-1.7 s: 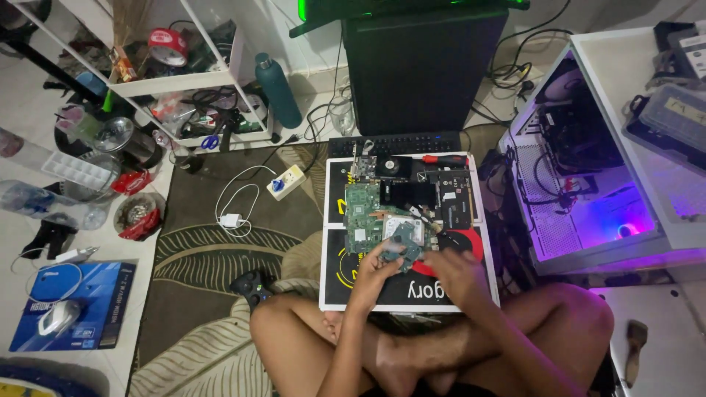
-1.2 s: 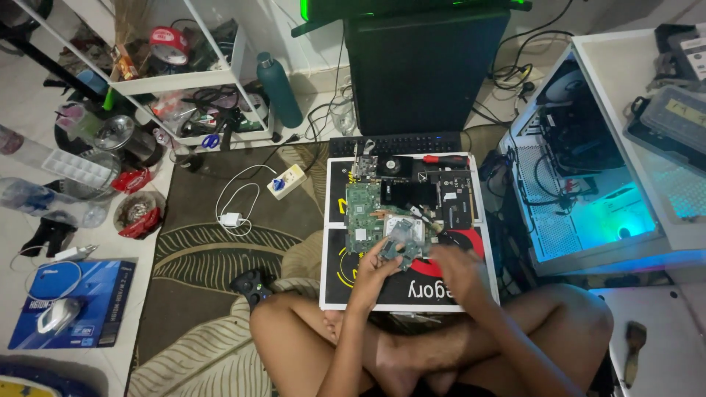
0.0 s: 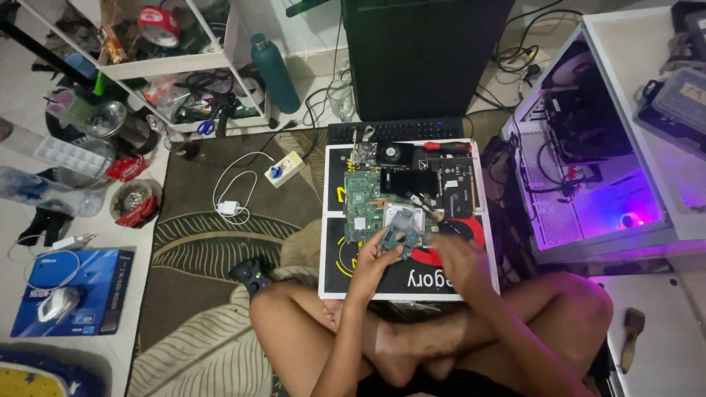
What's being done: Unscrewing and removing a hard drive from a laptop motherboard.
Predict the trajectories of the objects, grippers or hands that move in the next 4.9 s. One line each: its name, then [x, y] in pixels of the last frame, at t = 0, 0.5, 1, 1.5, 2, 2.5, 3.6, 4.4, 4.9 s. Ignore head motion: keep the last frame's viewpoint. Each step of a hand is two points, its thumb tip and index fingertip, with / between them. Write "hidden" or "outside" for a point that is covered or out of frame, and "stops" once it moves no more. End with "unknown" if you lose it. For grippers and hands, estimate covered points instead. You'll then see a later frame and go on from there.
left hand: [400, 250]/[392, 226] [400, 250]/[393, 227] [399, 248]/[389, 224] [397, 247]/[388, 223] [376, 233]/[379, 219] [373, 231]/[377, 217] [376, 233]/[382, 219] [403, 253]/[388, 223] [409, 257]/[394, 224]

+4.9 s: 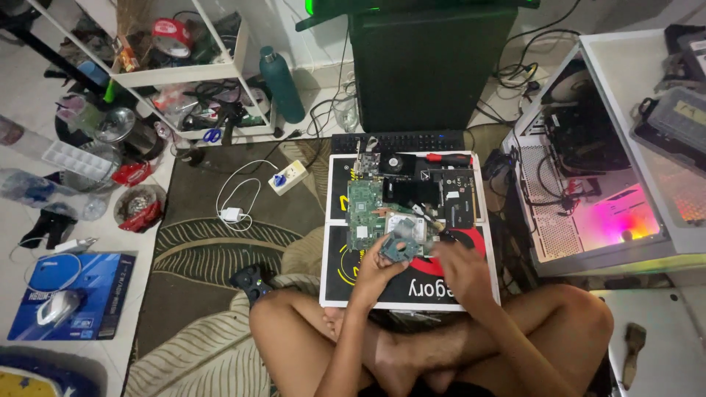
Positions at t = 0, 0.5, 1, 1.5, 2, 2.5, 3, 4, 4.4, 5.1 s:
pink and white toothbrush: [422, 244] [419, 249] [417, 252] [414, 254] [412, 253] [412, 253] [417, 248] [425, 248] [424, 246] [417, 249]

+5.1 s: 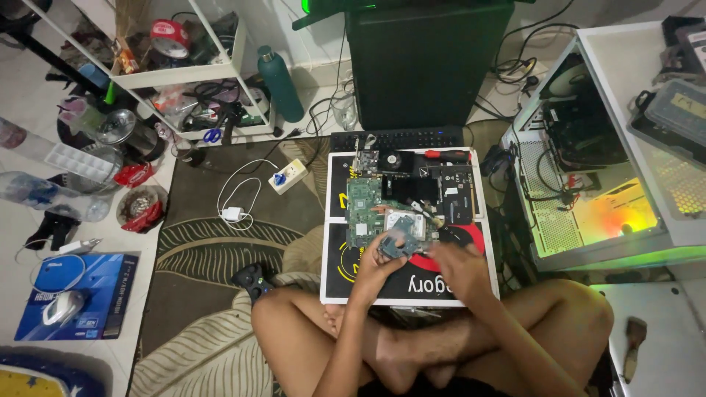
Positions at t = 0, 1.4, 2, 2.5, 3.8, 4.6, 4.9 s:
left hand: [408, 261]/[395, 231] [385, 250]/[383, 228] [370, 238]/[376, 223] [371, 238]/[377, 222] [377, 236]/[386, 222] [403, 259]/[389, 229] [404, 260]/[390, 230]

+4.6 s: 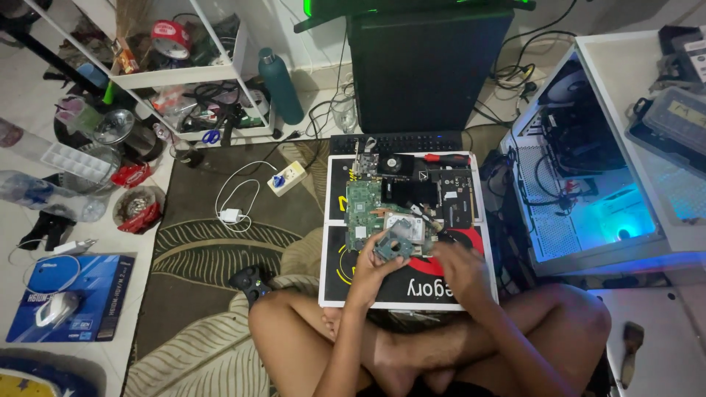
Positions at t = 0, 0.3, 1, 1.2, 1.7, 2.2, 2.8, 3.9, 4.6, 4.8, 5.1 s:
pink and white toothbrush: [421, 245] [406, 257] [408, 258] [416, 250] [414, 254] [414, 253] [422, 240] [403, 258] [403, 258] [412, 253] [405, 256]
right hand: [434, 255]/[431, 249] [426, 262]/[423, 257] [423, 266]/[418, 260] [439, 260]/[427, 260] [427, 263]/[426, 255] [427, 264]/[424, 255] [438, 252]/[435, 245] [420, 266]/[416, 261] [421, 269]/[416, 262] [434, 264]/[425, 259] [423, 268]/[418, 260]

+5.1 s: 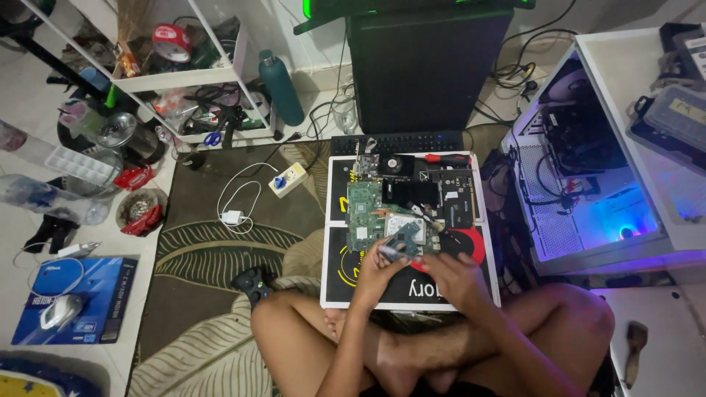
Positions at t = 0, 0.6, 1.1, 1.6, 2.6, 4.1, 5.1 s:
pink and white toothbrush: [405, 257] [427, 236] [424, 238] [426, 238] [416, 250] [405, 252] [432, 221]
left hand: [406, 261]/[396, 239] [404, 260]/[393, 236] [402, 260]/[391, 237] [402, 260]/[391, 236] [370, 239]/[382, 232] [371, 237]/[388, 229] [390, 246]/[383, 238]
right hand: [423, 269]/[418, 261] [441, 248]/[438, 243] [439, 252]/[434, 246] [441, 251]/[434, 247] [435, 260]/[427, 255] [419, 263]/[417, 256] [450, 242]/[444, 240]

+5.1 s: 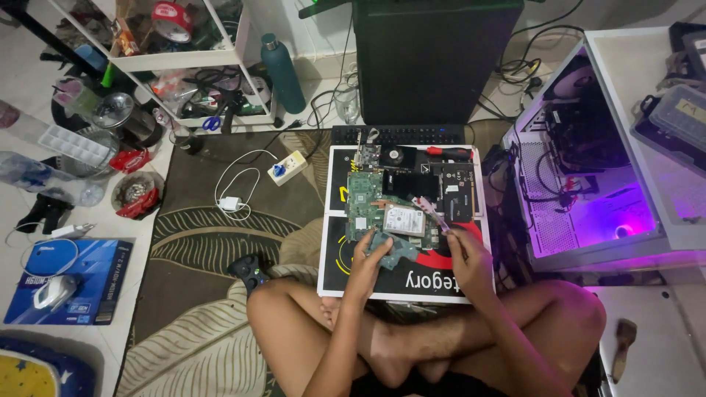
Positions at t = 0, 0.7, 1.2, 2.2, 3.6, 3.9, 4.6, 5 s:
small blue-green circuit board: [393, 249] [389, 248] [391, 247] [392, 251] [365, 245] [350, 229] [364, 204] [359, 208]
pink and white toothbrush: [434, 216] [431, 218] [430, 218] [421, 250] [420, 262] [414, 274] [459, 232] [439, 205]
left hand: [390, 240]/[383, 232] [402, 250]/[372, 221] [405, 247]/[380, 226] [407, 270]/[391, 235] [373, 246]/[370, 226] [355, 225]/[361, 218] [365, 214]/[362, 187] [397, 259]/[400, 235]
right hand: [451, 238]/[444, 235] [448, 238]/[442, 237] [447, 239]/[443, 236] [435, 249]/[436, 255] [439, 268]/[442, 264] [431, 280]/[434, 272] [466, 249]/[465, 247] [446, 223]/[442, 222]

